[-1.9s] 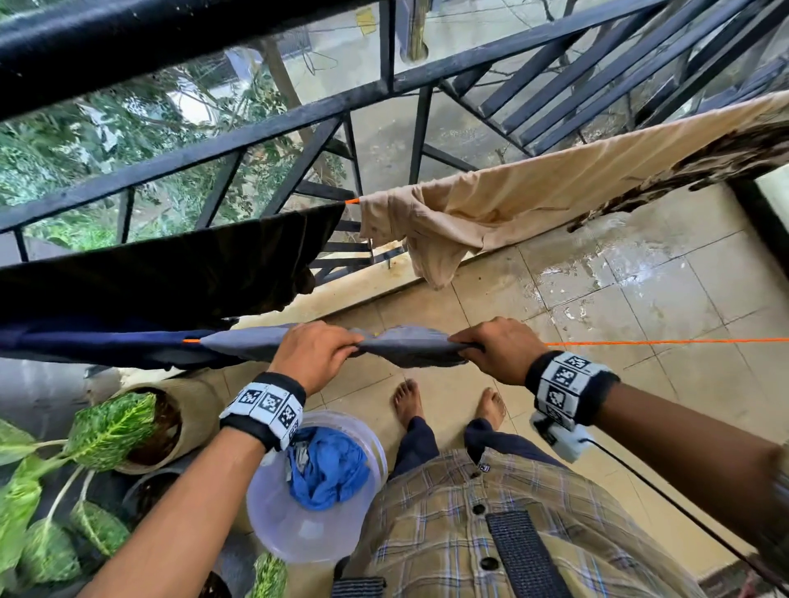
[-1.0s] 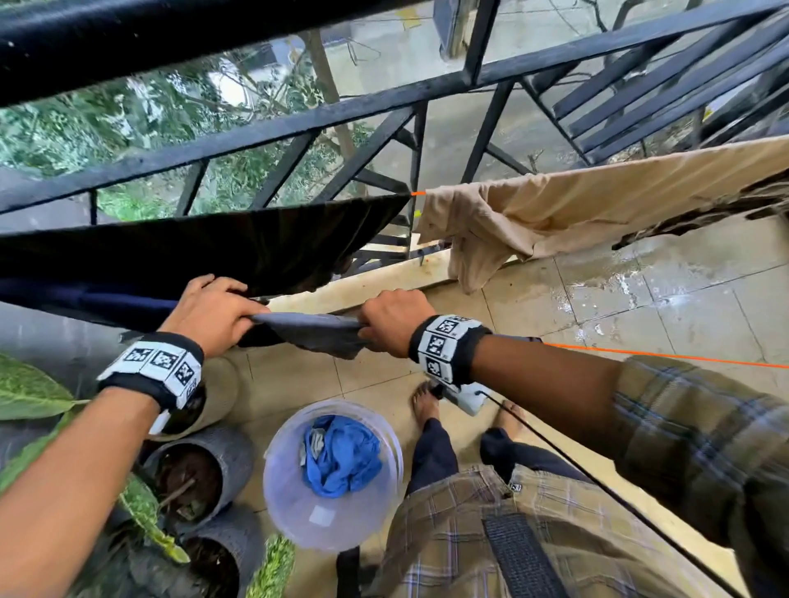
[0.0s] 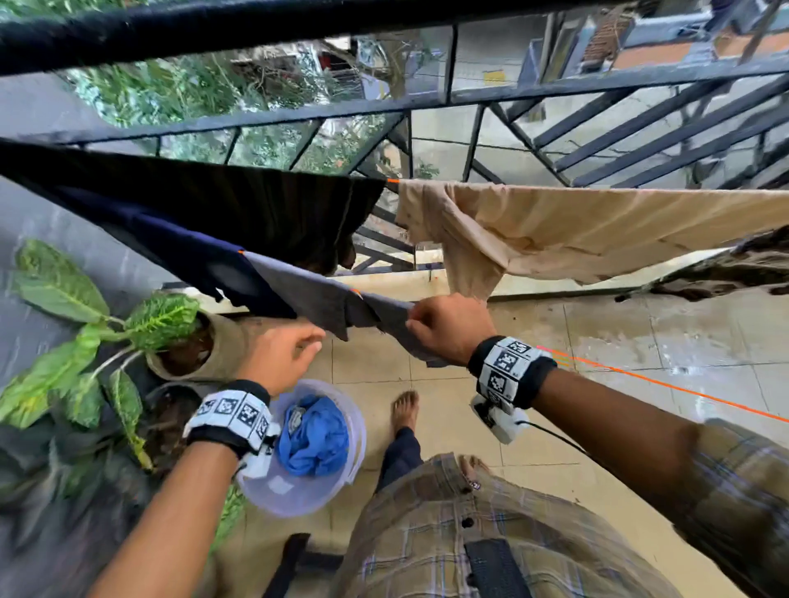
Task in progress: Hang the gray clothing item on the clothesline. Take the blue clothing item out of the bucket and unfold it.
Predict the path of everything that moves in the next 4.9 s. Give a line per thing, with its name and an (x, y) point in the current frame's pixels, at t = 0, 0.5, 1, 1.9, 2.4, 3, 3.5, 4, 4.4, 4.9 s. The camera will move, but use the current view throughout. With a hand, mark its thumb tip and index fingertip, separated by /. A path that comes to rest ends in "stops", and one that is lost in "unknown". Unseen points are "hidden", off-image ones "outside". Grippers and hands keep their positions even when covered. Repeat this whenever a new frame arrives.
gray garment: (351, 308) (260, 397) stops
bright blue garment: (313, 436) (313, 436) (313, 436) (313, 436) (313, 433) (285, 455) (250, 480) (217, 498) (205, 506) (217, 463)
left hand: (315, 347)/(322, 337) (366, 553)/(372, 545) outside/(287, 595) (269, 513)/(251, 490) (270, 510)/(250, 495) (278, 528)/(271, 507) (212, 530)/(203, 527) (58, 579)/outside (66, 590)/(83, 564) (255, 569)/(239, 521)
right hand: (409, 322)/(414, 321) (442, 482)/(446, 478) (325, 517)/(331, 511) (291, 462)/(297, 459) (306, 462)/(312, 455) (282, 479)/(288, 479) (232, 521)/(239, 504) (255, 486)/(261, 474) (185, 481)/(197, 505) (35, 489)/(62, 513)

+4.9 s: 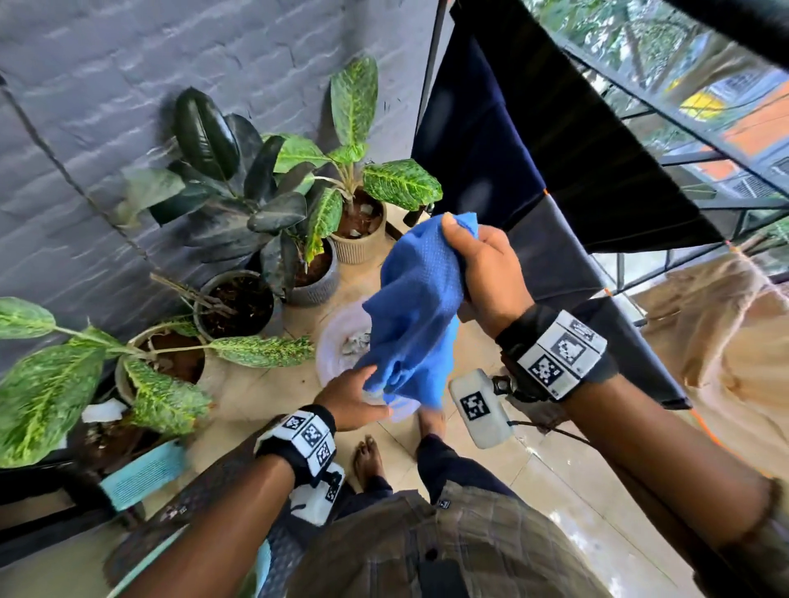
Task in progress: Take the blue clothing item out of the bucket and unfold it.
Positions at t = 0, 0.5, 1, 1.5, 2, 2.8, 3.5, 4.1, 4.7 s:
bright blue garment: (415, 314) (415, 296) (371, 346) (390, 316) (409, 323) (398, 343) (374, 339) (393, 352) (384, 345)
left hand: (397, 410)/(382, 368) (358, 368)/(364, 368) (362, 282)/(367, 286) (374, 308)/(367, 286) (397, 328)/(392, 324) (406, 266)/(397, 303) (371, 255)/(363, 299) (391, 335)/(377, 259) (397, 280)/(387, 287)
right hand: (444, 218)/(436, 249) (459, 181)/(455, 209) (383, 362)/(387, 330) (405, 303)/(396, 309) (407, 270)/(406, 293) (414, 379)/(419, 345) (438, 302)/(436, 307) (396, 283)/(399, 287) (409, 324)/(416, 326)

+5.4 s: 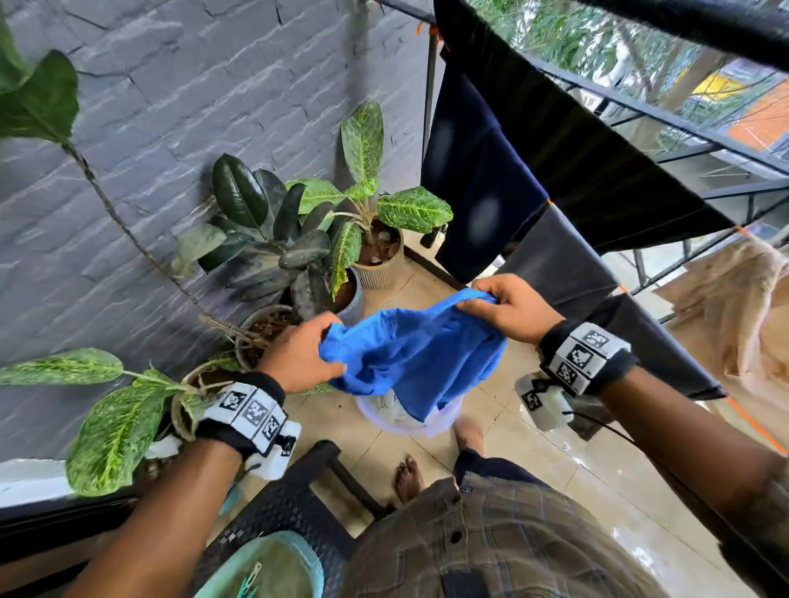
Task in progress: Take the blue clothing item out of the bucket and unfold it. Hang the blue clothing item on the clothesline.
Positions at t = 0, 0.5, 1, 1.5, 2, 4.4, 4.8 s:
bright blue garment: (417, 351) (435, 359) (423, 364) (426, 363) (424, 384) outside outside
left hand: (343, 371)/(344, 340) (401, 370)/(381, 361) (338, 347)/(359, 341) (354, 352)/(337, 355) (381, 395)/(363, 370) outside outside
right hand: (458, 301)/(483, 313) (427, 306)/(458, 311) (488, 349)/(512, 335) (509, 334)/(518, 337) (482, 369)/(517, 357) outside outside

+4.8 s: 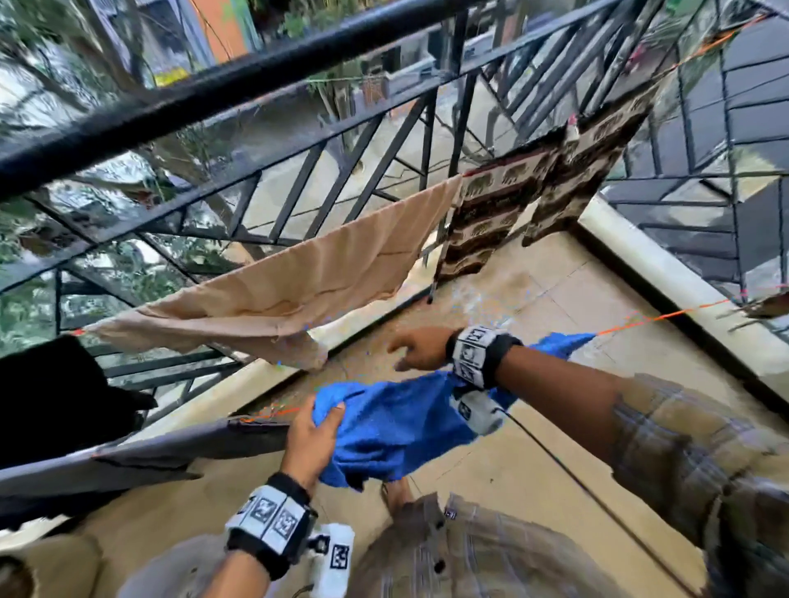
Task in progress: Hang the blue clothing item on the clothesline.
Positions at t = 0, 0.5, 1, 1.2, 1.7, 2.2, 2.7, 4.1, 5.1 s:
bright blue garment: (401, 422) (400, 373) (436, 392) (451, 376) (479, 323) (437, 391) (435, 407) (457, 392) (499, 364)
left hand: (344, 403)/(339, 399) (327, 411)/(324, 415) (330, 410)/(314, 420) (324, 383)/(301, 403) (352, 395)/(350, 395) (349, 394)/(343, 414) (351, 390)/(343, 409) (357, 388)/(352, 390) (370, 396)/(370, 388)
right hand: (398, 365)/(393, 348) (533, 333)/(534, 339) (557, 339)/(565, 348) (571, 322)/(573, 330) (655, 146)/(643, 162) (550, 323)/(565, 331) (528, 387)/(528, 382) (605, 365)/(616, 352) (642, 255)/(645, 252)

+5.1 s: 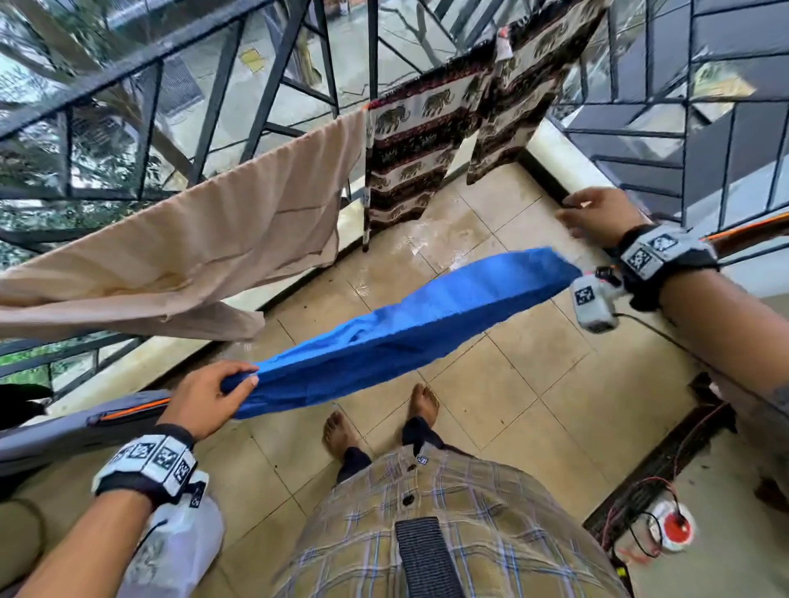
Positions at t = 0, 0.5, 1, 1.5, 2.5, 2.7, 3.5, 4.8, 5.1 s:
bright blue garment: (401, 335) (375, 354) (370, 348) (366, 346) (338, 351) (324, 364) (341, 395) (362, 364) (361, 370)
left hand: (251, 381)/(253, 372) (228, 391)/(232, 381) (189, 396)/(189, 384) (151, 400)/(165, 387) (115, 397)/(112, 405) (91, 413)/(91, 415) (148, 437)/(143, 437) (145, 410)/(150, 404) (164, 429)/(170, 403)
right hand: (555, 212)/(561, 208) (539, 296)/(533, 294) (571, 277)/(555, 275) (573, 278)/(561, 273) (601, 260)/(576, 252) (590, 281)/(566, 270) (555, 319)/(545, 316) (593, 296)/(583, 291) (575, 300)/(563, 291)

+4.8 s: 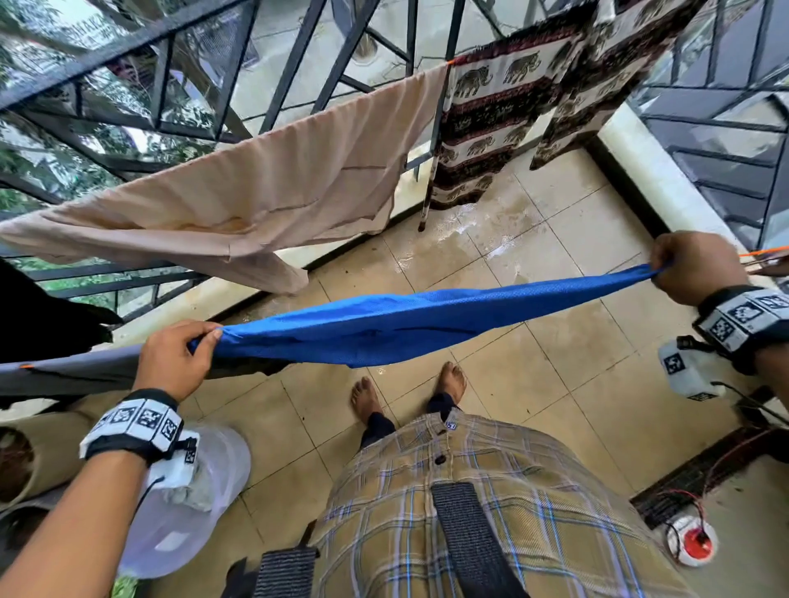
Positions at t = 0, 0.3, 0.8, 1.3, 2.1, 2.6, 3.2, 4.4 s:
bright blue garment: (419, 321) (415, 327) (401, 325) (413, 325) (400, 327) (389, 338) (407, 335) (220, 393)
left hand: (213, 335)/(217, 331) (225, 357)/(232, 334) (208, 355)/(213, 346) (226, 361)/(238, 328) (173, 339)/(189, 323) (201, 359)/(216, 345) (254, 357)/(241, 324) outside
right hand: (670, 282)/(661, 274) (648, 284)/(636, 274) (603, 286)/(601, 279) (628, 292)/(625, 284) (664, 250)/(651, 240) (606, 302)/(597, 281) (573, 286)/(578, 280) (148, 548)/(156, 540)

